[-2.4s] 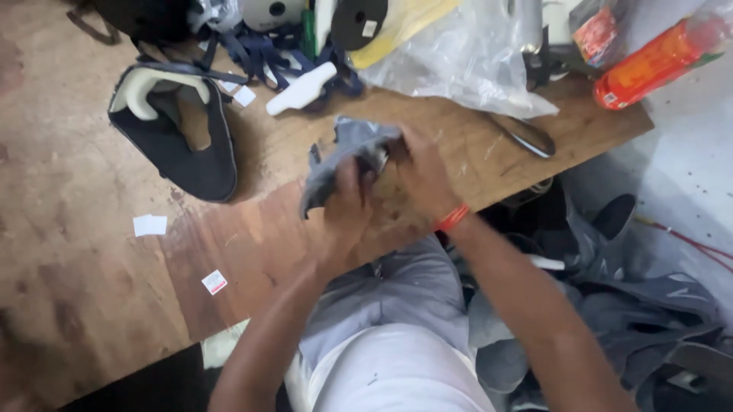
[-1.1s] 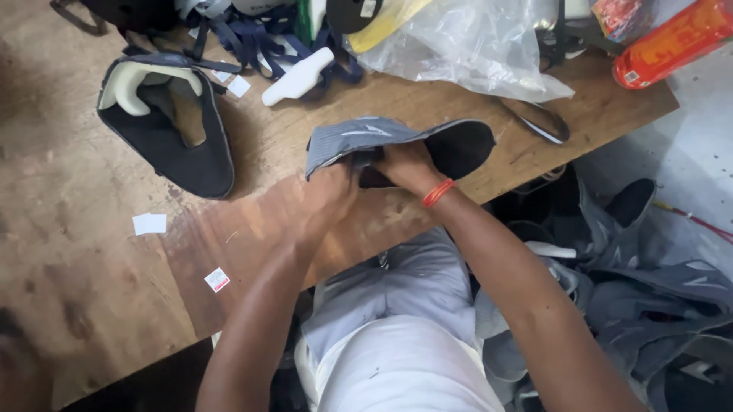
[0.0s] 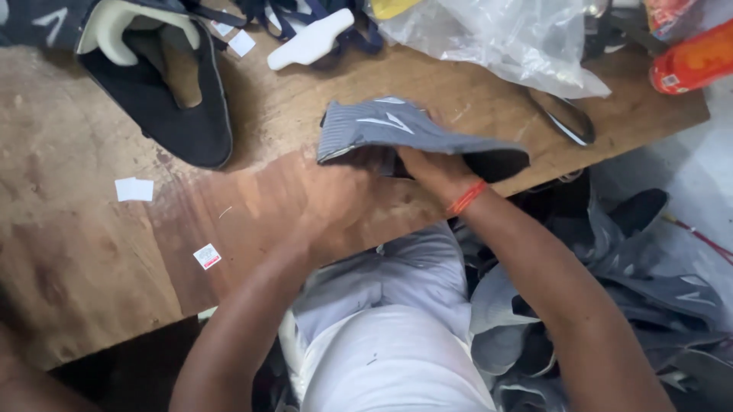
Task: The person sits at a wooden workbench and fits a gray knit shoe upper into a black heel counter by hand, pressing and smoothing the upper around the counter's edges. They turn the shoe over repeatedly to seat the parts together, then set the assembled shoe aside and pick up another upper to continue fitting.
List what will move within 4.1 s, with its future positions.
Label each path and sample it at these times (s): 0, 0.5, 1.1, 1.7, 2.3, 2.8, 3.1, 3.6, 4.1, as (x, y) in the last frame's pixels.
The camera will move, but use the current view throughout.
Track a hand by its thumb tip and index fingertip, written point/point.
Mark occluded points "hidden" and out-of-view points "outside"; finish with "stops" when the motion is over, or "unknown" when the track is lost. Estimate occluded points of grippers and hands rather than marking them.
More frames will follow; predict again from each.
gray knit shoe upper: (412, 137) (416, 130) (411, 138) (416, 140) (403, 135) (377, 127) (413, 137) hidden hidden
gray knit shoe upper: (160, 82) (160, 82) (160, 82) (160, 82) (160, 82) (160, 82) (160, 82) (160, 82) (167, 35)
left hand: (370, 179)/(371, 159) (382, 179)/(380, 138) (399, 194)/(391, 143) (400, 214)/(393, 175) (404, 216)/(385, 191) (382, 215)/(365, 204) (346, 141)/(346, 96) (359, 111)/(308, 66) (191, 92)/(202, 96)
right hand: (396, 132)/(386, 112) (407, 158)/(397, 132) (410, 196)/(395, 185) (382, 159)/(359, 141) (375, 158)/(362, 140) (364, 187)/(343, 160) (350, 223)/(340, 208) (350, 228)/(333, 208) (366, 200)/(377, 164)

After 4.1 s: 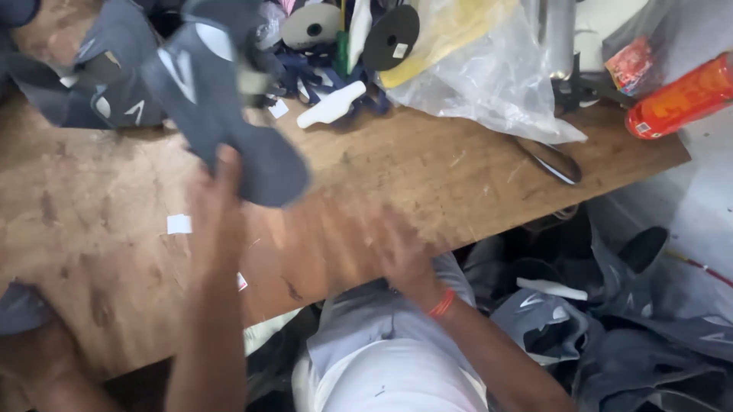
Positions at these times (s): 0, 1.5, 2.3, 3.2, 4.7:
gray knit shoe upper: (220, 109) (347, 171) (362, 140) (385, 140) (389, 127)
left hand: (233, 150)/(241, 153) (403, 218)/(403, 201) (361, 193)/(368, 165) (378, 172)/(380, 166) (399, 192)/(388, 160)
right hand: (374, 241)/(383, 209) (417, 206)/(410, 182) (380, 185)/(387, 175) (397, 177)/(407, 157) (400, 154)/(394, 143)

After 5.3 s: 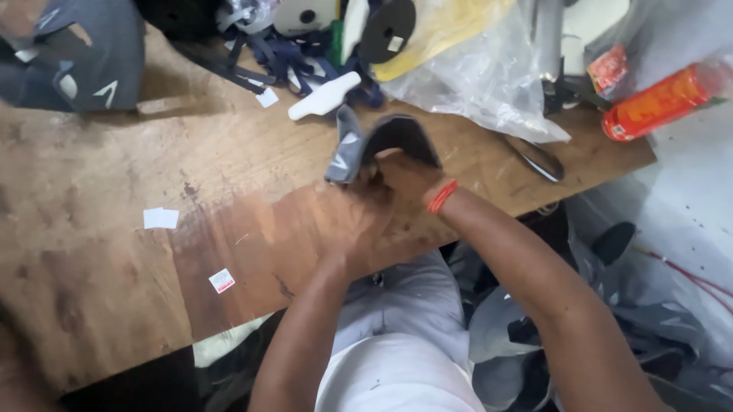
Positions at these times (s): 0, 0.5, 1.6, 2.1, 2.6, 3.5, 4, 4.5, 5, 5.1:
gray knit shoe upper: (378, 143) (388, 171) (379, 143) (384, 164) (389, 174) (381, 152) (391, 184) (393, 170) (404, 164) (406, 163)
left hand: (407, 181)/(404, 149) (393, 185)/(398, 161) (371, 177)/(371, 165) (380, 187)/(386, 164) (398, 167)/(389, 140) (381, 158)/(380, 165) (383, 213)/(399, 178) (378, 235)/(373, 233) (379, 228)/(380, 224) (373, 222)/(376, 217)
right hand: (386, 172)/(386, 171) (397, 182)/(396, 157) (405, 206)/(388, 179) (400, 195)/(393, 181) (406, 197)/(402, 182) (398, 192)/(389, 176) (401, 211)/(385, 174) (409, 198)/(398, 172) (395, 188)/(389, 173) (381, 195)/(374, 167)

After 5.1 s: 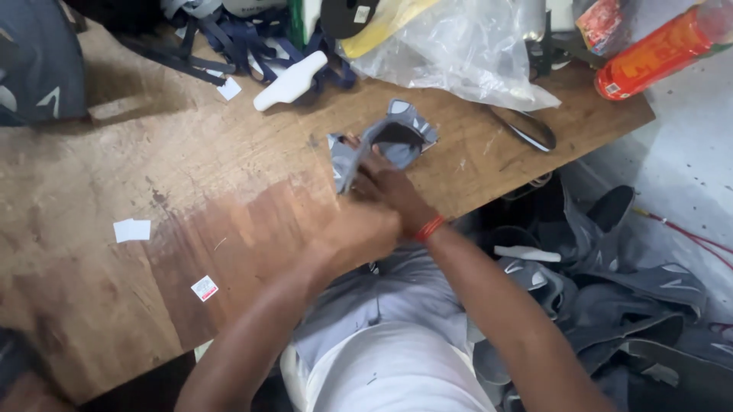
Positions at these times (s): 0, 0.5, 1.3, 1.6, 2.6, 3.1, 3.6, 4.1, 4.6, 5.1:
gray knit shoe upper: (381, 142) (317, 156) (322, 154) (316, 167) (339, 139) (347, 159) (344, 157) (358, 174) (337, 152) (362, 151)
left hand: (357, 206)/(359, 200) (321, 176)/(328, 159) (329, 158)/(332, 152) (337, 163)/(344, 152) (364, 145)/(371, 132) (347, 178)/(350, 154) (345, 182)/(349, 154) (379, 211)/(377, 190) (378, 213)/(375, 176) (350, 172)/(341, 152)
right hand: (358, 178)/(349, 149) (347, 168)/(350, 152) (362, 160)/(356, 148) (369, 176)/(352, 159) (394, 160)/(384, 148) (379, 192)/(380, 170) (362, 214)/(361, 172) (380, 184)/(371, 165) (384, 165)/(381, 136) (354, 241)/(355, 243)

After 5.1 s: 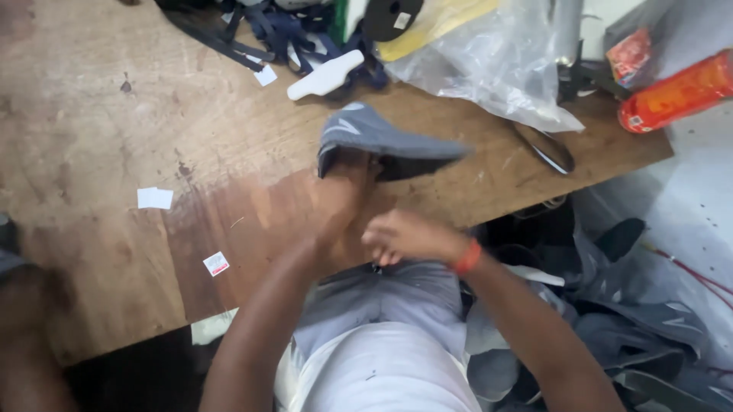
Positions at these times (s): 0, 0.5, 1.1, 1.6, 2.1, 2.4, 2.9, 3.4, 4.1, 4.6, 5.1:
gray knit shoe upper: (384, 147) (391, 138) (401, 142) (410, 140) (408, 142) (404, 142) (401, 146) (412, 145) (393, 151) (338, 140) (438, 108)
left hand: (370, 166)/(362, 146) (350, 163)/(349, 144) (359, 163)/(363, 138) (366, 174)/(371, 151) (372, 190)/(369, 177) (380, 195)/(370, 176) (399, 198)/(389, 156) (402, 222)/(389, 194) (404, 238)/(397, 221) (331, 168)/(330, 163) (383, 197)/(346, 142)
right hand: (371, 234)/(370, 237) (374, 151)/(369, 144) (371, 157)/(378, 129) (392, 141)/(387, 127) (398, 155)/(391, 136) (396, 158)/(387, 135) (405, 199)/(397, 189) (387, 178)/(377, 158) (362, 188)/(358, 169) (362, 198)/(366, 144) (389, 169)/(381, 154)

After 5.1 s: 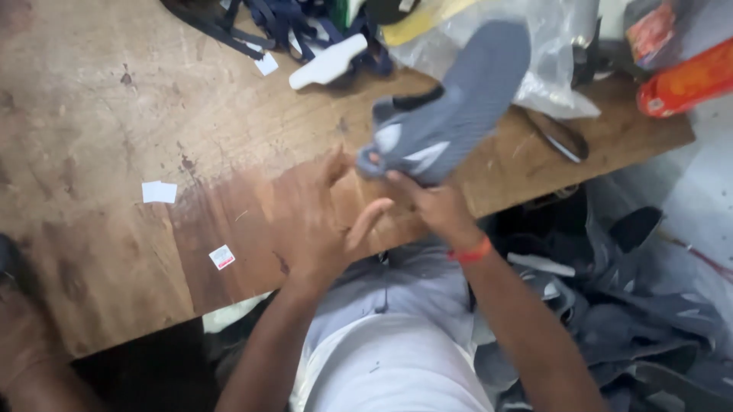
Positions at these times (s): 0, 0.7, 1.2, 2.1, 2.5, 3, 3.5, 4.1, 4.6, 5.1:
gray knit shoe upper: (447, 114) (385, 124) (431, 220) (419, 244) (458, 215) (452, 210) (464, 107) hidden hidden hidden
left hand: (389, 206)/(351, 151) (378, 203)/(380, 171) (397, 293)/(405, 260) (398, 317)/(396, 303) (408, 301)/(423, 264) (425, 282)/(419, 261) (472, 280)/(485, 178) outside outside (77, 80)/(46, 46)
right hand: (395, 177)/(387, 161) (423, 216)/(427, 209) (438, 312)/(449, 286) (439, 320)/(465, 298) (432, 312)/(445, 276) (434, 296)/(439, 253) (388, 232)/(389, 219) (397, 194)/(405, 165) (390, 188)/(400, 156) (399, 183)/(410, 154)

